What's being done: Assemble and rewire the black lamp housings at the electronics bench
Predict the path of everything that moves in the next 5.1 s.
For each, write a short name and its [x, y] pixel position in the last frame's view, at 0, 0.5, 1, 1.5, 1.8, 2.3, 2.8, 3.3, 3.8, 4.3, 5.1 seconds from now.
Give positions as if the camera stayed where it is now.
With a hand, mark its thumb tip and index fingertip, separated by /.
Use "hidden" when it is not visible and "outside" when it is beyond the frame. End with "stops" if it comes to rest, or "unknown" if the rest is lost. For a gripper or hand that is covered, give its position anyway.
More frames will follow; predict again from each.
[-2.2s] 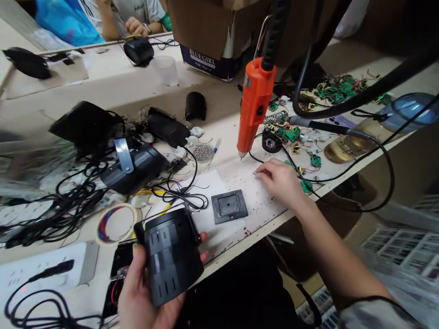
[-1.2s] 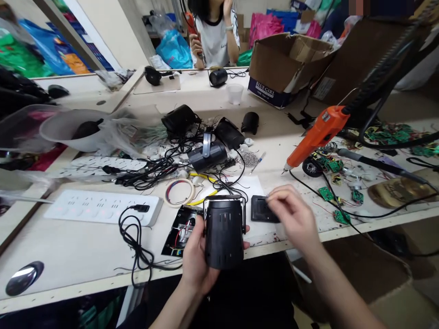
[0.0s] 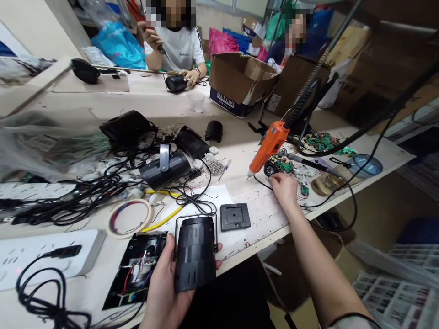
black cylindrical lamp housing with bracket: [195, 252] [201, 258] [200, 282] [196, 278] [195, 265] [192, 261] [186, 262] [169, 267] [156, 283] [105, 300] [176, 255]
black rectangular cover plate: [235, 217] [235, 217] [235, 217] [235, 217] [235, 217] [235, 217] [235, 217] [236, 217] [236, 217] [259, 195] [238, 206]
left hand: [179, 236]/[200, 230] [185, 237]/[211, 239] [187, 244]/[209, 249] [183, 243]/[206, 248] [174, 240]/[202, 228] [173, 237]/[200, 226] [161, 244]/[196, 238] [134, 254]/[172, 234] [111, 271]/[162, 243] [39, 288]/[100, 242] [152, 239]/[182, 227]
right hand: [272, 177]/[270, 179] [254, 190]/[254, 194] [183, 254]/[191, 259] [184, 261]/[191, 263] [193, 233]/[184, 219] [194, 229]/[189, 221] [265, 195]/[263, 195] [239, 236]/[238, 199] [238, 228]/[236, 200] [258, 206]/[262, 183] [200, 175]/[204, 171]

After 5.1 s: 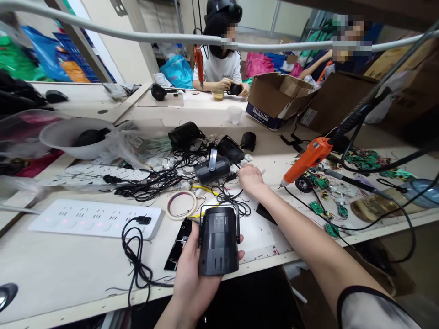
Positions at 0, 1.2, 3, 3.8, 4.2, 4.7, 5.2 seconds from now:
black cylindrical lamp housing with bracket: [219, 240] [228, 230] [227, 239] [227, 251] [237, 254] [246, 240] [229, 237]
left hand: [204, 222]/[223, 219] [211, 218]/[228, 218] [203, 228]/[225, 224] [216, 230]/[235, 242] [215, 230]/[244, 237] [206, 294]/[205, 276] [193, 262]/[159, 247]
right hand: [235, 178]/[238, 176] [249, 238]/[245, 241] [227, 209]/[228, 211] [233, 281]/[213, 274] [248, 278]/[244, 228] [249, 256]/[249, 220] [227, 241]/[225, 228]

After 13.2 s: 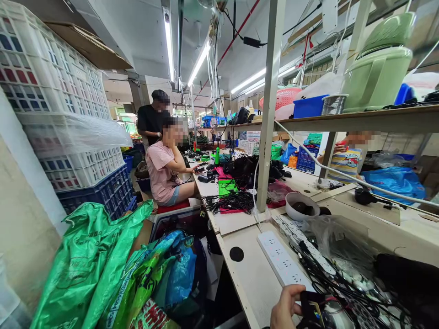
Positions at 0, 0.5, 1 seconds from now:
open black base box with wiring: [321, 313] [329, 320] [337, 328]

